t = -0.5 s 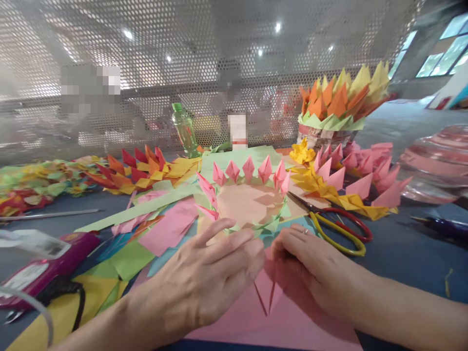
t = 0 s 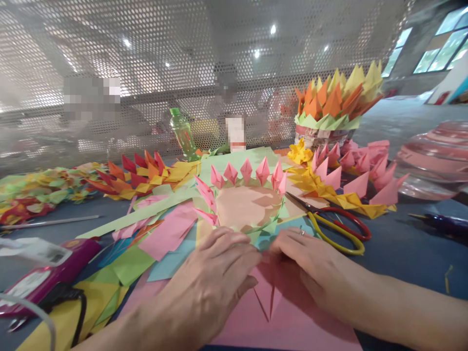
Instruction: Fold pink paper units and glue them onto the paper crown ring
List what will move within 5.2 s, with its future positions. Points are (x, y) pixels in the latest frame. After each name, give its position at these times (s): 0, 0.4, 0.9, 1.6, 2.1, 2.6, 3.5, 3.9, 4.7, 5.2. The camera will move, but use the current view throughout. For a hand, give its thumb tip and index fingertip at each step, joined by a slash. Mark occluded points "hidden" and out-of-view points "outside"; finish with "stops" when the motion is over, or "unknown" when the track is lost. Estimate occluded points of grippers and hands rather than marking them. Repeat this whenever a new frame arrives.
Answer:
folded pink paper unit: (268, 289) (269, 289) (270, 291) (277, 302) (282, 311) (261, 275) (262, 273) (261, 271) (260, 271) (256, 269)
left hand: (256, 276)/(265, 260) (249, 273)/(265, 255) (250, 280)/(270, 265) (257, 294)/(269, 294) unknown
right hand: (290, 262)/(278, 272) (299, 270)/(272, 265) (305, 275)/(267, 262) (289, 281)/(260, 267) (273, 272)/(264, 253) (286, 250)/(271, 253) (272, 287)/(285, 300) (271, 286)/(281, 290) (277, 275)/(276, 279) (281, 278)/(280, 298)

